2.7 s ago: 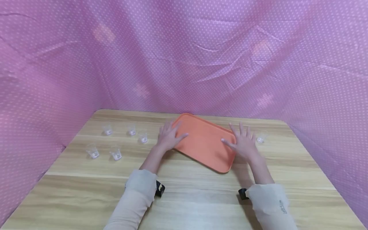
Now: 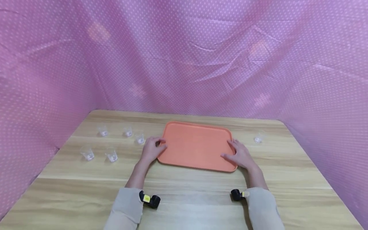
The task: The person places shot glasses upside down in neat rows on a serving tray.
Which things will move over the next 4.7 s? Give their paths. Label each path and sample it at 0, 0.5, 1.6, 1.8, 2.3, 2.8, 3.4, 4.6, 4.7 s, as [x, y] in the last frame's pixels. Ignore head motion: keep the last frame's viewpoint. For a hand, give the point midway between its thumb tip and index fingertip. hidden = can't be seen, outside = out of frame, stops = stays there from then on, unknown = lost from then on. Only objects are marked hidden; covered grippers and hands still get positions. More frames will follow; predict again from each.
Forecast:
left hand: [164, 143] [165, 142] [164, 142] [164, 142] [162, 139] [158, 138] [156, 143] stops

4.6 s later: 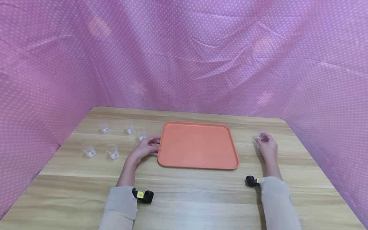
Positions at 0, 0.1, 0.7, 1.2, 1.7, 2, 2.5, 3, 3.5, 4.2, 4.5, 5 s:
clear shot glass: [260, 137] [259, 136] [247, 132] [237, 131] [230, 131] [228, 134] [227, 136] stops
right hand: [256, 135] [254, 135] [243, 131] [234, 132] [231, 132] [228, 130] [225, 130] [225, 132] [225, 132] [225, 132] [235, 131] [232, 143]

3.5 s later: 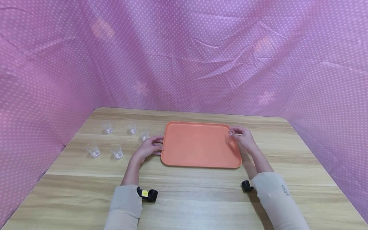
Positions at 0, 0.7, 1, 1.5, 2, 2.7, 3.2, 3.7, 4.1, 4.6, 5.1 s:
clear shot glass: [144, 135] [144, 135] [144, 135] [144, 135] [144, 135] [144, 135] [144, 136] [145, 137] [147, 136] [148, 135] [153, 133]
left hand: [161, 143] [161, 143] [161, 143] [161, 143] [152, 124] [141, 129] [144, 137] [144, 139] [144, 139] [146, 137] [152, 134]
right hand: [227, 131] [227, 131] [237, 130] [234, 143] stops

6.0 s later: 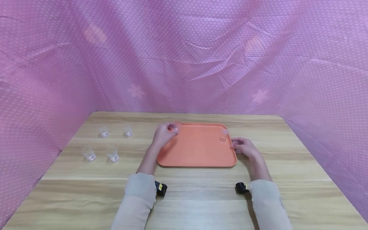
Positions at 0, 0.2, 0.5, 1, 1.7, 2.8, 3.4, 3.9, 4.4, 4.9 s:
clear shot glass: [177, 128] [182, 127] [190, 125] [199, 125] [207, 130] [213, 135] [215, 135] stops
left hand: [174, 128] [180, 127] [187, 126] [195, 126] [204, 127] [213, 129] [215, 130] [216, 130] [217, 130] [212, 127]

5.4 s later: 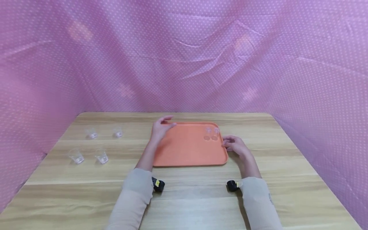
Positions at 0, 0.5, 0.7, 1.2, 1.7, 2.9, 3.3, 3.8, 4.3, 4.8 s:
left hand: [172, 120] [141, 120] [129, 122] [100, 136] [96, 144] [101, 157] [101, 159] [103, 159] [103, 159] [109, 156]

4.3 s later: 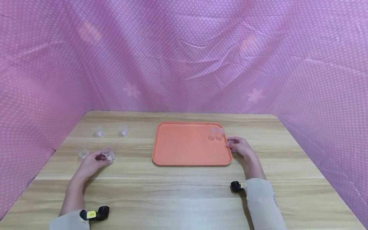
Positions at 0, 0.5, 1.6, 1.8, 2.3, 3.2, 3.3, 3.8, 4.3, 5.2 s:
clear shot glass: [109, 155] [115, 153] [133, 140] [139, 139] [151, 136] [171, 129] [173, 129] [185, 129] [193, 132] [198, 131]
left hand: [109, 156] [115, 154] [133, 142] [139, 141] [150, 137] [170, 132] [172, 131] [183, 133] [190, 135] [192, 129]

